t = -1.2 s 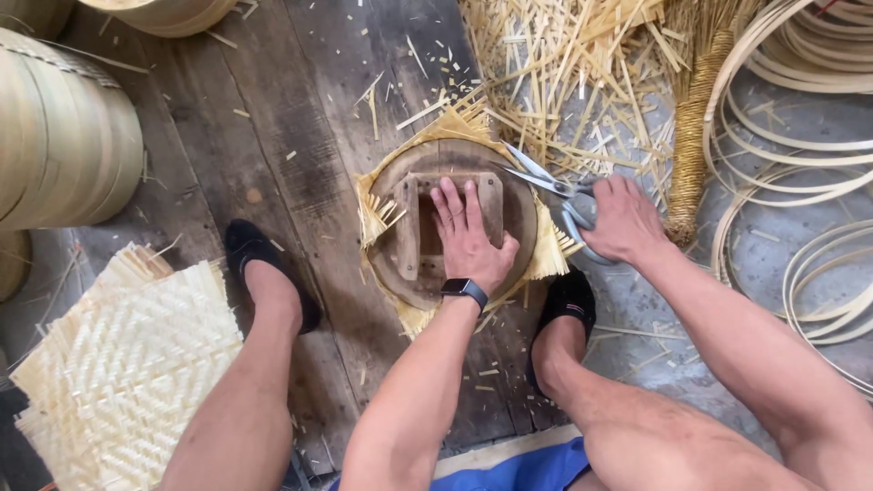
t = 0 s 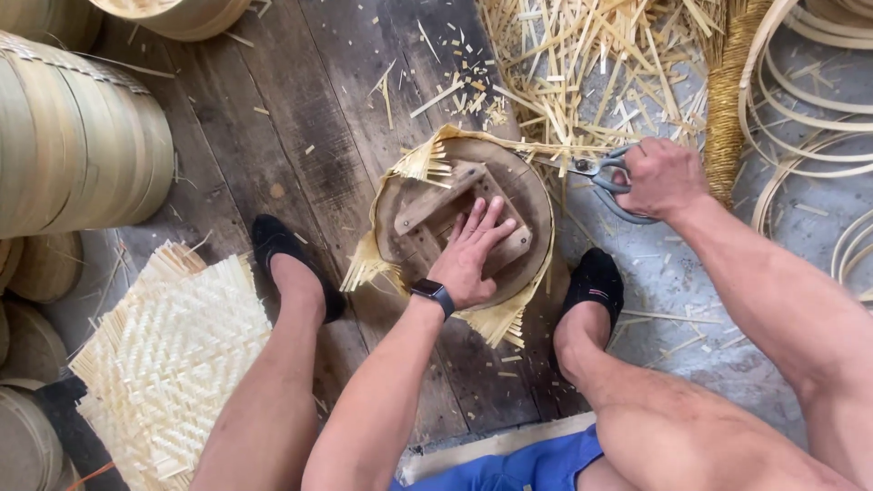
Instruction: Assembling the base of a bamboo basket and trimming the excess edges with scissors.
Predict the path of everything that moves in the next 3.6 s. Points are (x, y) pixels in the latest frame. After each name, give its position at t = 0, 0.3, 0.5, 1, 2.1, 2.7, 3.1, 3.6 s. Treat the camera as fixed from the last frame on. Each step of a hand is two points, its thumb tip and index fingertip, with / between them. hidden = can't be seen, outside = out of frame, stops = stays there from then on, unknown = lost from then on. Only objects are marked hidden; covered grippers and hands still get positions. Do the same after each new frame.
grey-handled metal scissors: (595, 169) (558, 177) (586, 173) (594, 167) (572, 165) (571, 171) (584, 178) (588, 183)
left hand: (487, 282)/(510, 220) (488, 287)/(513, 232) (518, 265)/(485, 209) (511, 274)/(487, 207) (462, 300)/(488, 241) (523, 252)/(482, 191) (502, 269)/(494, 198) (475, 287)/(500, 223)
right hand: (609, 173)/(636, 175) (572, 172)/(595, 161) (606, 176)/(627, 176) (612, 167)/(632, 165) (579, 183)/(621, 149) (579, 191)/(608, 164) (602, 183)/(618, 175) (596, 183)/(616, 173)

